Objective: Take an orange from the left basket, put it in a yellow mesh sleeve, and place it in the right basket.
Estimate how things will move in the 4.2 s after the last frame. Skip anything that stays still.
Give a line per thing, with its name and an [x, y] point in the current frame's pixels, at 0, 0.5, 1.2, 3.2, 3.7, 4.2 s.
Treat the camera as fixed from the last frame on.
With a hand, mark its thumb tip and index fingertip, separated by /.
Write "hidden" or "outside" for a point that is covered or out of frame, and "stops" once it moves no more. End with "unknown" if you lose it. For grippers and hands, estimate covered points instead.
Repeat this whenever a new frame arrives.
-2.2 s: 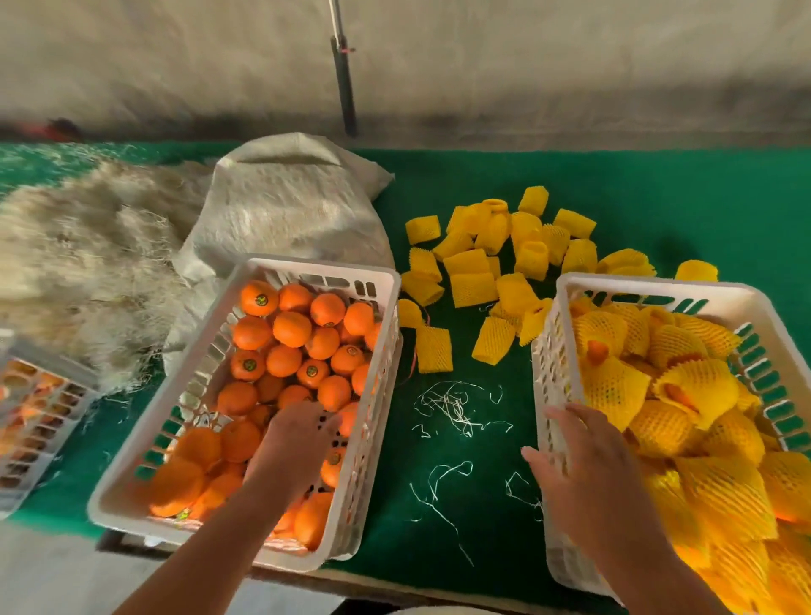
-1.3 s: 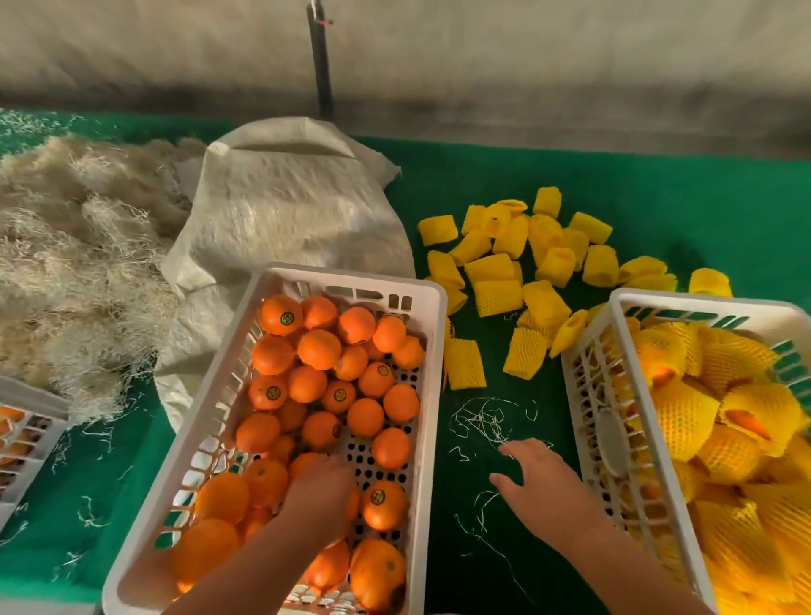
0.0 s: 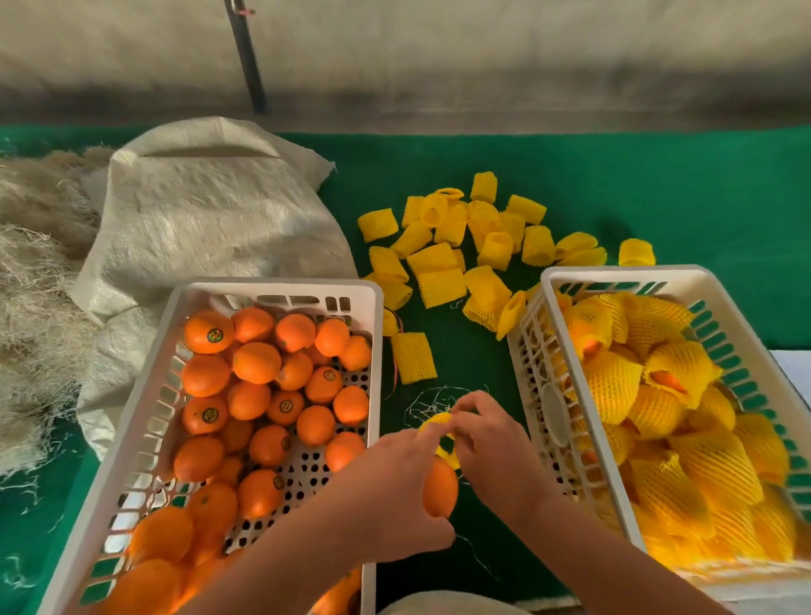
orange: [435, 487] [441, 493] [460, 470] [575, 455] [624, 459] [667, 463]
yellow mesh sleeve: [440, 437] [457, 457] [466, 464] [560, 441] [610, 447] [654, 451]
left hand: [457, 528]/[455, 420] [472, 524]/[441, 463] [490, 506]/[457, 448] [500, 509]/[487, 448] unknown
right hand: [454, 427]/[445, 431] [487, 485]/[471, 439] [464, 514]/[472, 440] [563, 451]/[611, 399] unknown

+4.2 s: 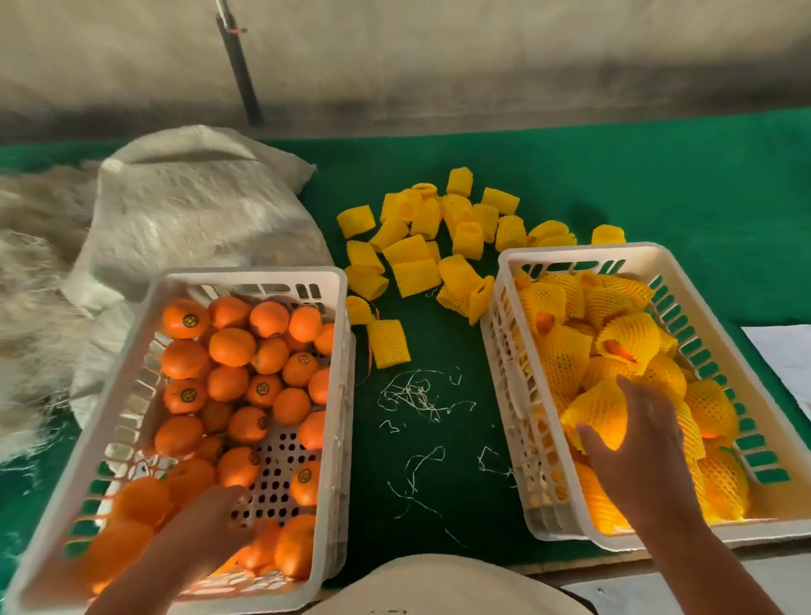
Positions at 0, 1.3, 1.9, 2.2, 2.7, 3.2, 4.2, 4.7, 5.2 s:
orange: hidden [331, 403] [384, 426] [384, 425] [411, 449] [400, 453] [390, 423] [375, 411] [367, 394]
yellow mesh sleeve: [388, 344] [388, 344] [388, 344] [401, 364] [418, 414] [413, 422] [398, 400] [388, 393] [378, 387]
left hand: [266, 522]/[254, 491] [361, 410]/[330, 359] [402, 455]/[401, 399] [402, 460]/[404, 404] [421, 478]/[420, 409] [418, 484]/[398, 446] [409, 414]/[388, 402] [402, 408]/[384, 405] [391, 425]/[354, 366]
right hand: [574, 428]/[617, 379] [391, 405]/[392, 380] [394, 373]/[390, 347] [410, 354]/[403, 361] [424, 423]/[408, 403] [428, 437]/[438, 444] [394, 445]/[397, 392] [379, 446]/[379, 401] [360, 426]/[415, 338]

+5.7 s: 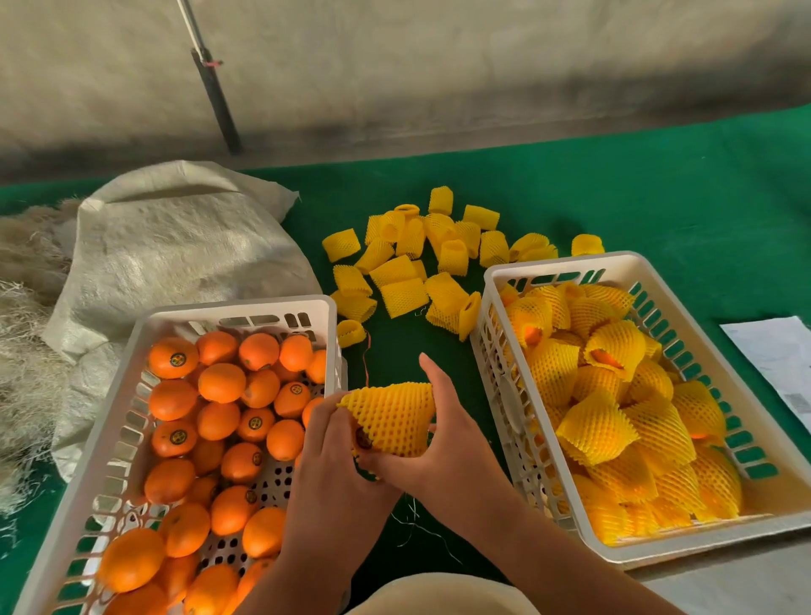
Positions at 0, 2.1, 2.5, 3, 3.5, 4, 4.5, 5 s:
orange: [384, 424] [569, 331] stops
yellow mesh sleeve: [390, 418] [579, 322] stops
orange: hidden hidden [259, 525] [288, 403] [379, 373] [383, 380] stops
yellow mesh sleeve: [404, 297] [404, 297] [404, 297] [404, 297] [404, 297] [404, 297] [405, 299] [374, 319]
left hand: [410, 467]/[364, 411] [281, 538]/[267, 491] [280, 541]/[273, 503] [280, 389]/[290, 383] [406, 390]/[387, 345] [405, 386]/[392, 348] [406, 395]/[391, 354] [405, 401]/[388, 355]
right hand: [356, 465]/[420, 353] [456, 424]/[473, 385] [444, 438]/[453, 404] [432, 387]/[439, 362] [417, 325]/[430, 318] [435, 321]/[445, 309] [443, 326]/[438, 300] [415, 351]/[412, 330]

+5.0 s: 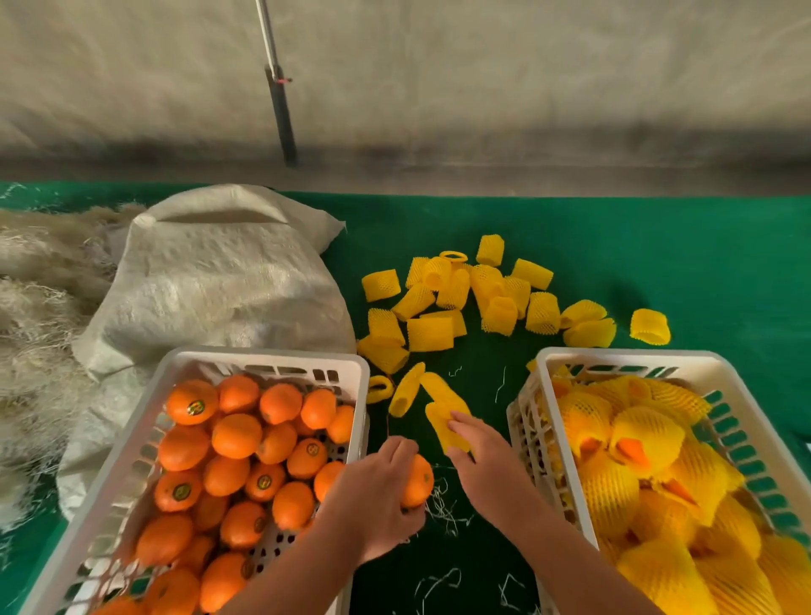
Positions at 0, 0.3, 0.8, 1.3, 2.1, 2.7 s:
orange: [409, 481] [430, 558] outside outside outside [422, 550]
yellow mesh sleeve: [447, 429] [444, 490] [456, 545] [454, 548] [451, 527] [435, 515]
yellow mesh sleeve: [444, 393] [459, 456] stops
yellow mesh sleeve: [407, 389] [414, 415] stops
left hand: [432, 509]/[419, 444] [451, 611]/[457, 522] outside/[465, 573] outside/[457, 567] outside/[430, 568] [458, 582]/[421, 512]
right hand: [450, 442]/[448, 413] [465, 503]/[449, 473] [459, 557]/[461, 543] [480, 532]/[456, 505] [490, 537]/[470, 504] [422, 581]/[428, 509]

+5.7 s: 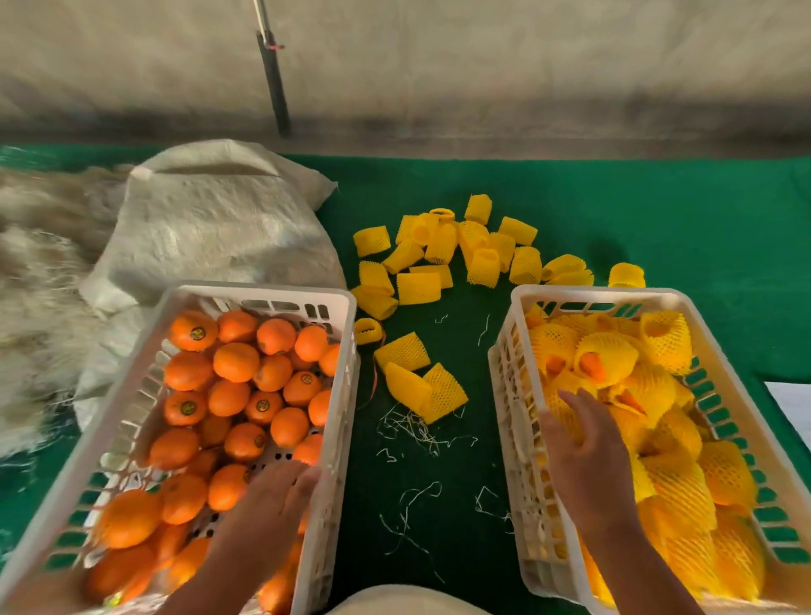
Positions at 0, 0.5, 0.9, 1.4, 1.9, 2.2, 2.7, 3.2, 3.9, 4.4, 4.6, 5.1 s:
orange: [289, 510] [289, 510] [292, 513] [236, 464] [351, 489] [410, 504] [405, 504] [386, 438] [413, 457] [402, 459] [389, 458] [378, 459]
yellow mesh sleeve: [407, 387] [407, 387] [407, 387] [393, 376] [387, 421] [421, 435] [433, 456] [428, 457] [429, 462] [412, 443] [404, 435] [393, 447]
left hand: [320, 464]/[318, 470] [268, 522]/[265, 480] [308, 513]/[302, 494] [280, 482]/[246, 448] [381, 531]/[380, 455] [432, 547]/[430, 461] [425, 533]/[411, 455] [385, 429]/[378, 417] [439, 468]/[408, 439] [433, 483]/[396, 441] [421, 477]/[381, 438] [403, 489]/[358, 426]
right hand: [546, 411]/[558, 390] [432, 473]/[438, 445] [408, 456]/[412, 432] [396, 403]/[403, 378] [410, 417]/[409, 412] [433, 436]/[438, 446] [456, 457]/[460, 448] [453, 511]/[426, 491] [405, 494]/[424, 417] [396, 499]/[406, 426] [386, 497]/[390, 430] [379, 495]/[451, 384]

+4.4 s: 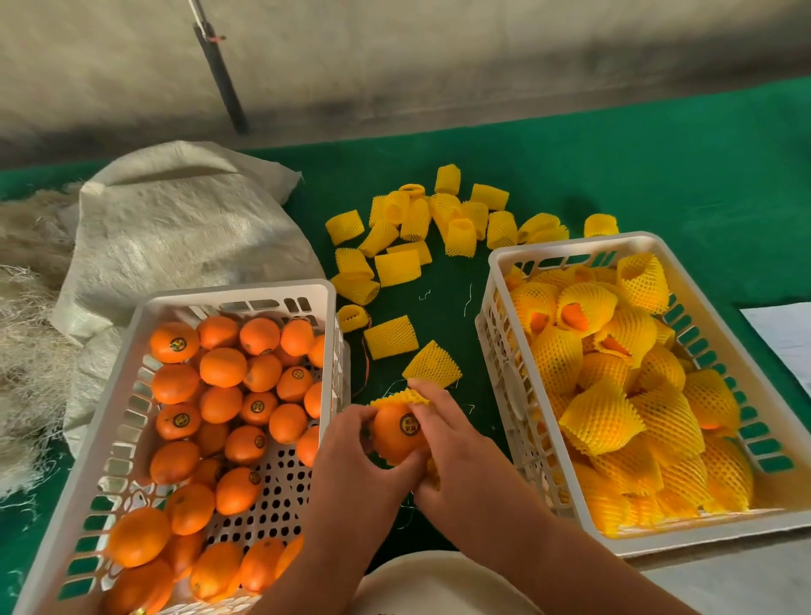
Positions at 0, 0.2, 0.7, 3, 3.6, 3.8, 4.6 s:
orange: [398, 431] [385, 431] [373, 431] hidden hidden hidden hidden
yellow mesh sleeve: [408, 416] [399, 410] [388, 424] hidden hidden hidden hidden
orange: hidden hidden hidden hidden [302, 553] [265, 505] [284, 437]
left hand: [434, 451]/[392, 416] [421, 447]/[376, 415] [405, 461]/[351, 408] [298, 523]/[285, 504] [314, 576]/[305, 534] [292, 514]/[267, 491] [309, 452]/[289, 414]
right hand: [400, 472]/[400, 400] [390, 471]/[384, 407] [379, 468]/[438, 352] [530, 431]/[533, 400] [422, 434]/[425, 411] [411, 427]/[413, 398] [422, 406]/[427, 389]

